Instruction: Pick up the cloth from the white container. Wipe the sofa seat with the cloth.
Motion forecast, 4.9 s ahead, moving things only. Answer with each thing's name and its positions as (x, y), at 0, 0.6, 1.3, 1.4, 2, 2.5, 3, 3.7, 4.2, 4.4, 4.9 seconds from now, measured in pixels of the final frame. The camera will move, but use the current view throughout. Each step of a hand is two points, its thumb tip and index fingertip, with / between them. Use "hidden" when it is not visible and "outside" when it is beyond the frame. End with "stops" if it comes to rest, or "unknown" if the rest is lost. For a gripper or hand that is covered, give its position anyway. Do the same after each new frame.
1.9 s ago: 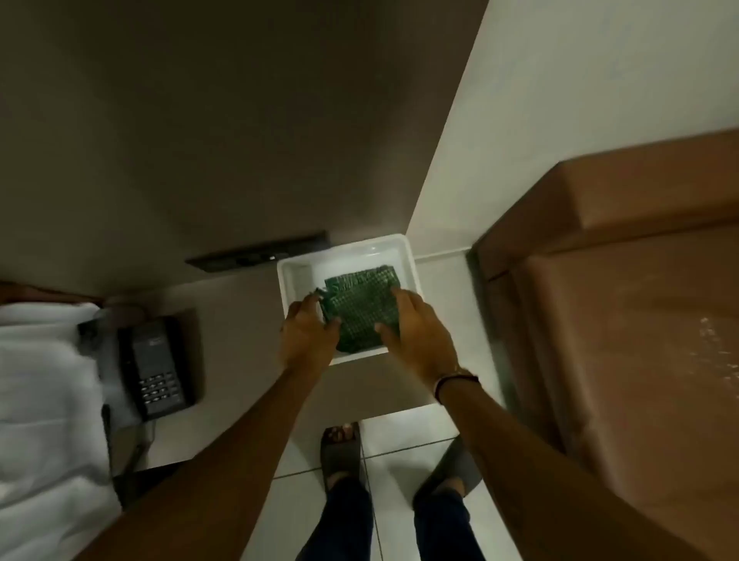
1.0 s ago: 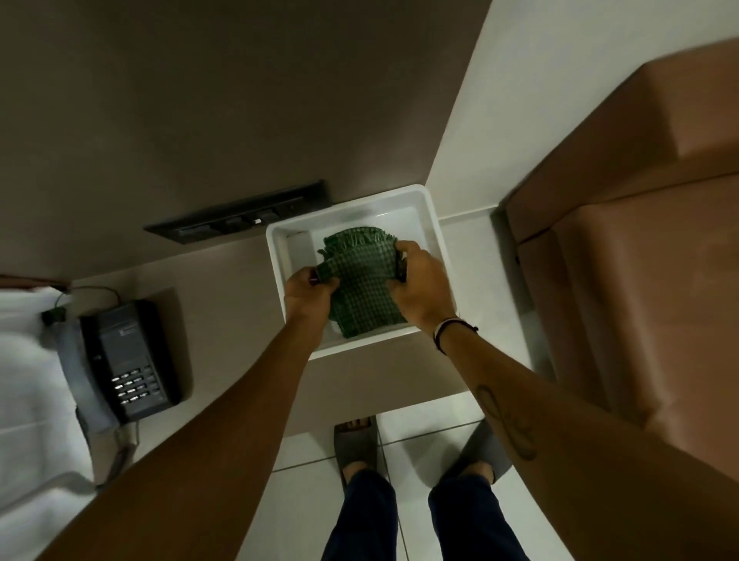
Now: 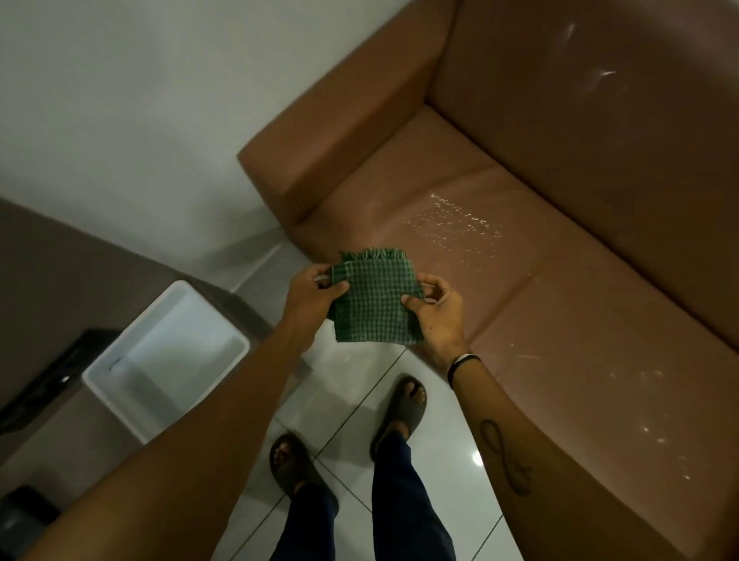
green checkered cloth: (375, 297) (454, 269) (442, 237) (442, 238) (445, 201) (456, 186) (458, 231) (496, 199) (517, 218) (450, 208) (462, 185)
left hand: (342, 285)/(341, 274) (419, 251)/(415, 232) (395, 198)/(394, 172) (391, 203)/(393, 176) (386, 197)/(388, 172) (385, 198)/(385, 170) (384, 196)/(385, 170) (411, 179)/(416, 152) (411, 182)/(420, 154) (411, 179)/(419, 154) (403, 178)/(407, 148)
right hand: (406, 301)/(413, 283) (472, 273)/(489, 259) (433, 237)/(456, 218) (428, 232)/(453, 217) (426, 195)/(446, 178) (440, 172)/(463, 161) (441, 221)/(469, 214) (480, 180)/(509, 179) (503, 196)/(533, 199) (427, 208)/(449, 191) (442, 180)/(464, 166)

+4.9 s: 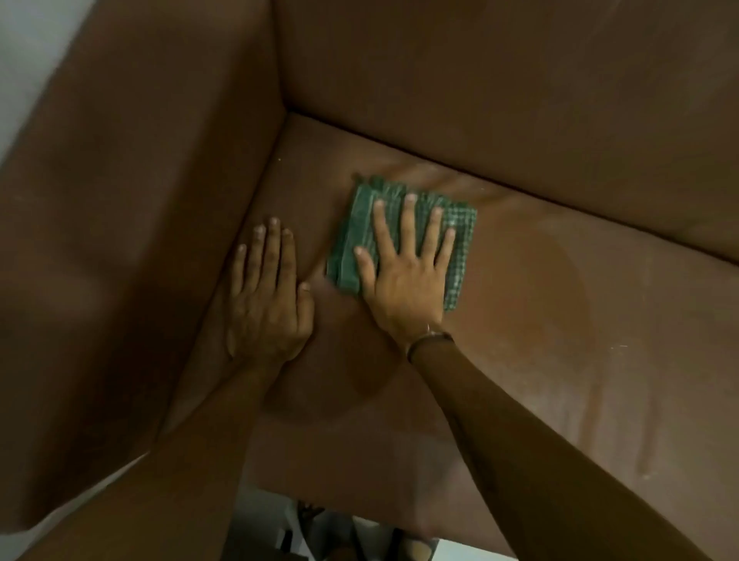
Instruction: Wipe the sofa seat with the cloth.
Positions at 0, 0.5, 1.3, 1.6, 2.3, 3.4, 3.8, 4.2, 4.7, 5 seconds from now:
green checkered cloth: (404, 244) (396, 195) (524, 326) (504, 306) (622, 440) (669, 399) (671, 486) (666, 499) outside outside
left hand: (297, 278)/(277, 224) (292, 287)/(269, 228) (293, 293)/(293, 230) (309, 289)/(303, 233) (549, 349)/(540, 296) (550, 349)/(555, 298) (550, 349)/(554, 299) (574, 370)/(562, 311) (736, 395)/outside outside
right hand: (366, 249)/(392, 207) (345, 172)/(406, 169) (491, 327)/(514, 287) (470, 312)/(494, 269) (593, 446)/(613, 401) (624, 393)/(658, 358) (623, 484)/(653, 440) (620, 504)/(653, 461) outside outside

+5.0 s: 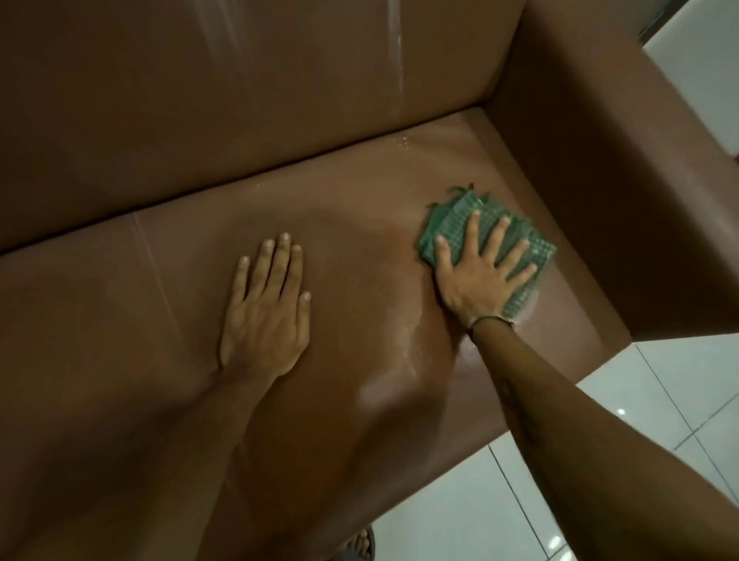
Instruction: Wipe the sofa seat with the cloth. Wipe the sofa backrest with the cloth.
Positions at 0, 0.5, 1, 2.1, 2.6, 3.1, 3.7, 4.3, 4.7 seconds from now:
green checkered cloth: (486, 251) (509, 264) (470, 291) (388, 204) (379, 211) (384, 196) (390, 120) outside outside
left hand: (302, 289)/(288, 240) (303, 287)/(287, 239) (304, 284)/(289, 236) (317, 290)/(299, 243) (304, 292)/(287, 245) (316, 271)/(271, 225) (301, 228)/(250, 178) outside outside
right hand: (440, 237)/(479, 212) (462, 248)/(500, 228) (429, 304)/(456, 265) (349, 225)/(368, 185) (336, 228)/(358, 192) (348, 231)/(351, 177) (422, 122)/(403, 145) (337, 14)/outside (244, 54)/outside

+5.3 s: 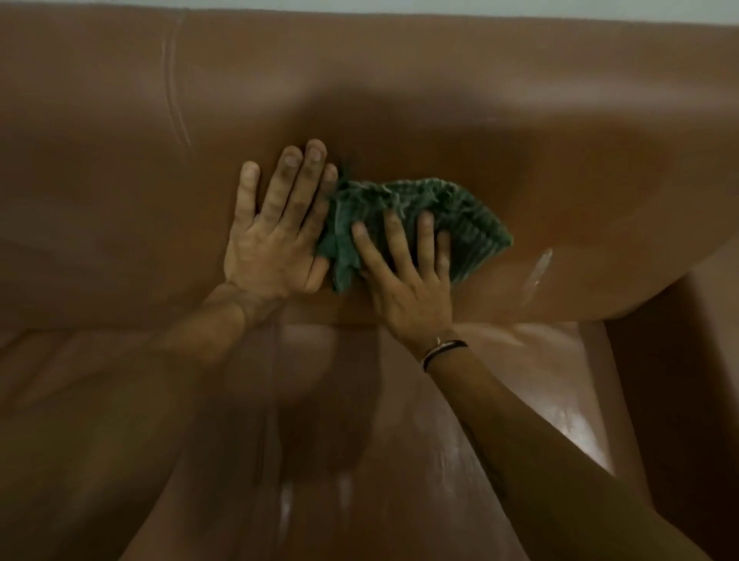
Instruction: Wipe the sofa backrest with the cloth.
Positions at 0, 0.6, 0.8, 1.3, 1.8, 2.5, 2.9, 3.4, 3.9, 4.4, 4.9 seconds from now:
green checkered cloth: (410, 231) (397, 263) (438, 277) (431, 288) (455, 252) (471, 245) (121, 95) outside outside (20, 226) outside
left hand: (328, 224)/(314, 162) (319, 227)/(311, 162) (323, 223)/(315, 159) (320, 226)/(309, 161) (324, 227)/(309, 160) (314, 238)/(317, 168) outside outside outside outside outside
right hand: (365, 260)/(365, 219) (369, 295)/(357, 253) (423, 303)/(416, 266) (403, 310)/(415, 274) (415, 276)/(437, 233) (433, 265)/(467, 219) (82, 150)/(45, 53) outside outside (41, 259)/outside outside

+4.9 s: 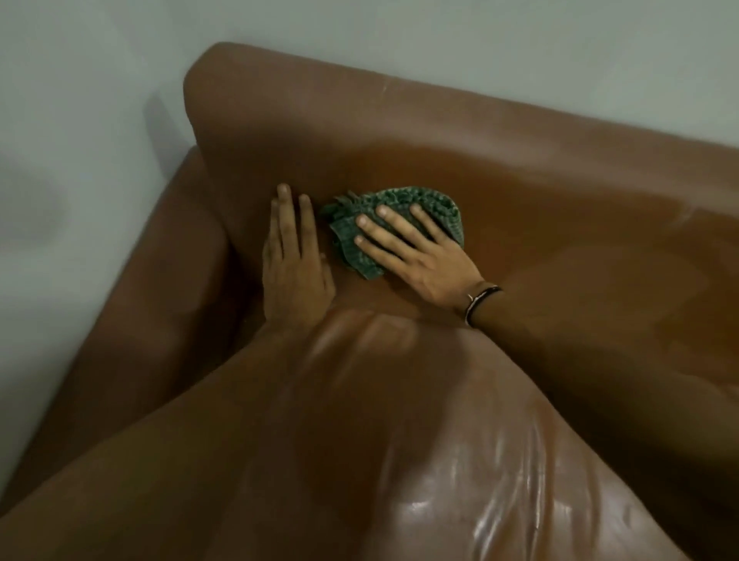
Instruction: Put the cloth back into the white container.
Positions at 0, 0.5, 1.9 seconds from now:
green checkered cloth: (396, 229) (315, 424) outside
left hand: (319, 252)/(296, 198) (286, 412)/(300, 384) outside
right hand: (399, 248)/(365, 225) (340, 470)/(351, 364) outside

